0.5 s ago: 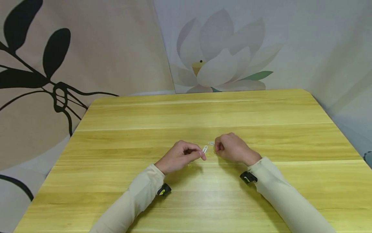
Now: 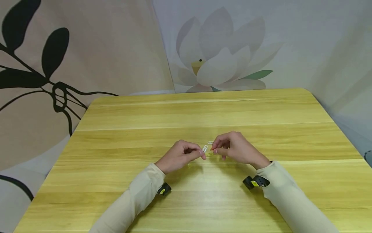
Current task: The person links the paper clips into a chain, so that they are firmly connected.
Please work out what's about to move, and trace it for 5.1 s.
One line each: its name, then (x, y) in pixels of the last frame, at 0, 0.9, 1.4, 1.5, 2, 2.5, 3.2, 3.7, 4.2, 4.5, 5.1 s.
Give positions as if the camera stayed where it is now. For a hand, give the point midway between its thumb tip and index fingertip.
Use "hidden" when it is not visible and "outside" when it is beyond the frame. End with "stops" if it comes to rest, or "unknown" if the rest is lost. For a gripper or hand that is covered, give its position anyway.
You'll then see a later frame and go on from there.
paper clip chain: (204, 150) (206, 150) (206, 152) (207, 151) (206, 153) (206, 153) (191, 152) (190, 152) (191, 153) stops
orange paper clip: (213, 149) (209, 152) (209, 149) (209, 150) (209, 149) (210, 149) (205, 148) (205, 148) (206, 150) (207, 151) (209, 153)
right hand: (210, 151) (205, 154) (207, 150) (207, 149) (207, 149) (208, 147) (206, 149) (215, 141) (222, 146) (225, 146) (226, 148)

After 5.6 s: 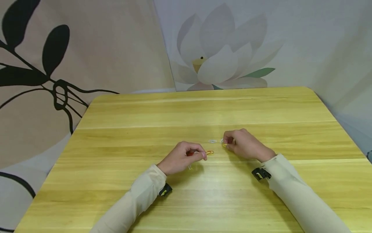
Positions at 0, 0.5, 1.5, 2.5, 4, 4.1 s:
paper clip chain: (193, 155) (193, 154) (194, 156) (189, 169) (185, 158) (184, 158)
yellow paper clip: (225, 145) (214, 146) (212, 154) (211, 151) (206, 149) (206, 149)
right hand: (223, 146) (211, 147) (209, 155) stops

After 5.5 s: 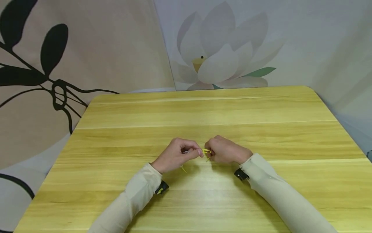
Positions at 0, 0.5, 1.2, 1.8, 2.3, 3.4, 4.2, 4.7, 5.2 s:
yellow paper clip: (208, 157) (211, 155) (212, 153) (212, 153) (212, 152) (205, 157) (206, 157) (205, 153) (205, 150)
right hand: (208, 157) (206, 156) (210, 153) (210, 153) (212, 153) (212, 152) (202, 156) (204, 151) (212, 141)

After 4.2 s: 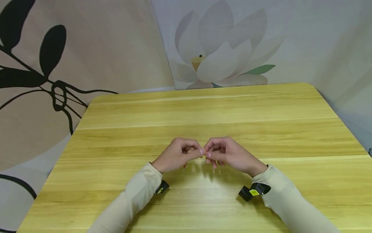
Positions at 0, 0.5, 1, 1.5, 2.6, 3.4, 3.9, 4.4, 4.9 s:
white paper clip: (212, 139) (212, 139) (212, 139) (212, 139) (212, 142) (209, 141) (207, 144) (207, 146) (209, 148)
right hand: (201, 155) (203, 150) (212, 139) (212, 139) (214, 142) (207, 142) (204, 145) (205, 149) (206, 150)

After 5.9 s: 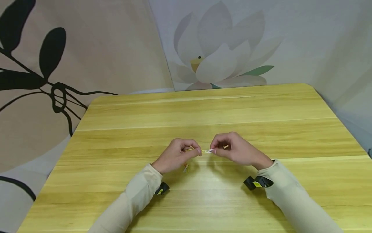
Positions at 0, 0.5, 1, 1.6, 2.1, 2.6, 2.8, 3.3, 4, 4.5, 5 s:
white paper clip: hidden hidden (222, 140) (222, 140) (221, 141) (222, 141) (215, 136) (212, 134) (212, 140) stops
right hand: (208, 152) (206, 153) (219, 136) (219, 140) (220, 141) (220, 141) (221, 141) (211, 135) (212, 140) stops

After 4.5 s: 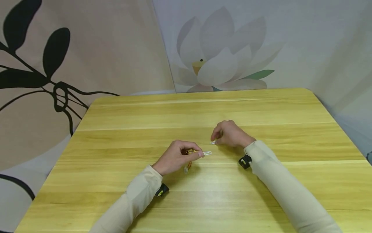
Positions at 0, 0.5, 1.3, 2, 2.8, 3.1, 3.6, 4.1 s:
white paper clip: (213, 142) (214, 144) (213, 146) (210, 148) (209, 148) stops

